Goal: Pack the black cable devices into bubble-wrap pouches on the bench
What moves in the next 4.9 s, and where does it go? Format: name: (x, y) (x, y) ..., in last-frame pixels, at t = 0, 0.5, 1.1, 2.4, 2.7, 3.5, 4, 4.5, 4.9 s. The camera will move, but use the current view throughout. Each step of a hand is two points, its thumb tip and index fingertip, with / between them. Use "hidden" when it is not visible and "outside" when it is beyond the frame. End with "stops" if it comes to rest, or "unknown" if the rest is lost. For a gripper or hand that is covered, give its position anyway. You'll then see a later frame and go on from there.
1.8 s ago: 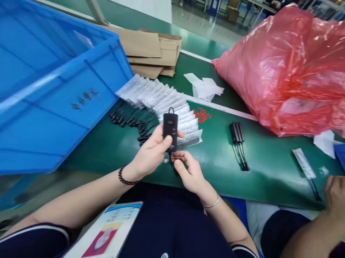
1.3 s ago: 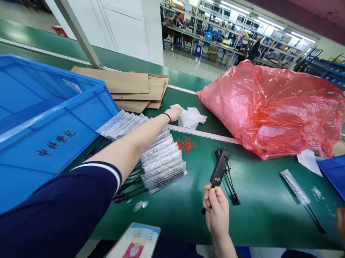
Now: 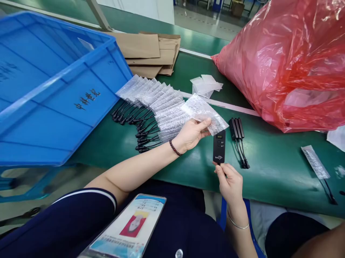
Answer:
black cable device: (219, 145) (216, 136) (191, 138) (185, 143) stops
bubble-wrap pouch: (205, 114) (216, 133) (191, 137) (186, 142) stops
black cable device: (233, 129) (233, 129) (233, 129) (222, 135) (213, 141) (212, 153) (206, 153) (211, 158) (212, 155)
left hand: (214, 118)/(212, 120) (220, 149)/(220, 143) (181, 149)/(174, 146) (214, 146)/(217, 130) (214, 146)/(217, 137) (206, 160)/(218, 144) (211, 162)/(216, 145) (213, 168)/(219, 152) (204, 164)/(216, 147)
right hand: (218, 167)/(212, 168) (218, 160)/(214, 161) (231, 148)/(234, 146) (215, 155)/(211, 156) (216, 157)/(216, 154) (217, 149)/(217, 148) (219, 151)/(219, 153) (222, 157)/(221, 158) (215, 154)/(214, 153)

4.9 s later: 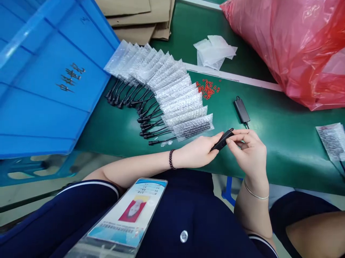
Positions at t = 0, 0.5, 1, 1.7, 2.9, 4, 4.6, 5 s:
black cable device: (223, 140) (218, 141) (216, 142) (214, 140) (262, 108) (251, 117) (225, 134) (220, 136)
bubble-wrap pouch: hidden hidden hidden hidden (218, 47) (207, 89) (203, 110) (199, 117)
left hand: (217, 152)/(230, 132) (210, 153)/(224, 134) (208, 154)/(222, 133) (208, 155)/(219, 133) (215, 49)/(219, 49) (223, 94)/(220, 98) (217, 137)/(216, 131) (216, 143)/(217, 145)
right hand: (229, 140)/(229, 139) (223, 141)/(224, 140) (221, 143)/(221, 141) (223, 140)/(225, 141) (248, 124)/(238, 125) (241, 148)/(231, 151) (228, 161)/(225, 170) (224, 161)/(218, 165)

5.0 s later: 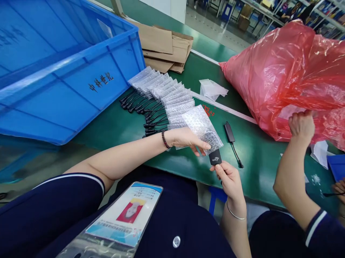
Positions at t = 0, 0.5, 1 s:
black cable device: (212, 148) (208, 141) (209, 141)
bubble-wrap pouch: (202, 129) (207, 139) (209, 139)
left hand: (213, 148)/(212, 151) (214, 158)/(215, 153) (209, 160)/(200, 157)
right hand: (215, 166)/(210, 171) (217, 160)/(212, 166) (208, 168)/(208, 169)

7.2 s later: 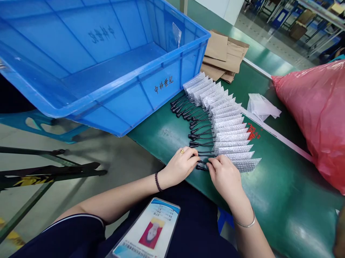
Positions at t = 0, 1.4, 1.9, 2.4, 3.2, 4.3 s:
left hand: (197, 161)/(200, 160) (202, 185)/(202, 181) (200, 187)/(201, 174) (197, 184)/(199, 175) (196, 159)/(196, 160) (195, 176)/(202, 170)
right hand: (210, 163)/(210, 161) (208, 166)/(209, 165) (209, 166)/(210, 168) (204, 163)/(205, 164) (204, 163)/(203, 157) (236, 158)/(225, 153)

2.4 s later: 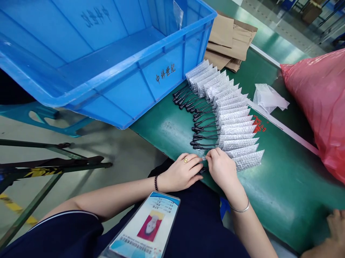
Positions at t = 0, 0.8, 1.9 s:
left hand: (202, 177)/(203, 167) (200, 151)/(200, 152) (200, 168)/(206, 163)
right hand: (209, 156)/(209, 157) (208, 156)/(208, 150) (242, 150)/(231, 146)

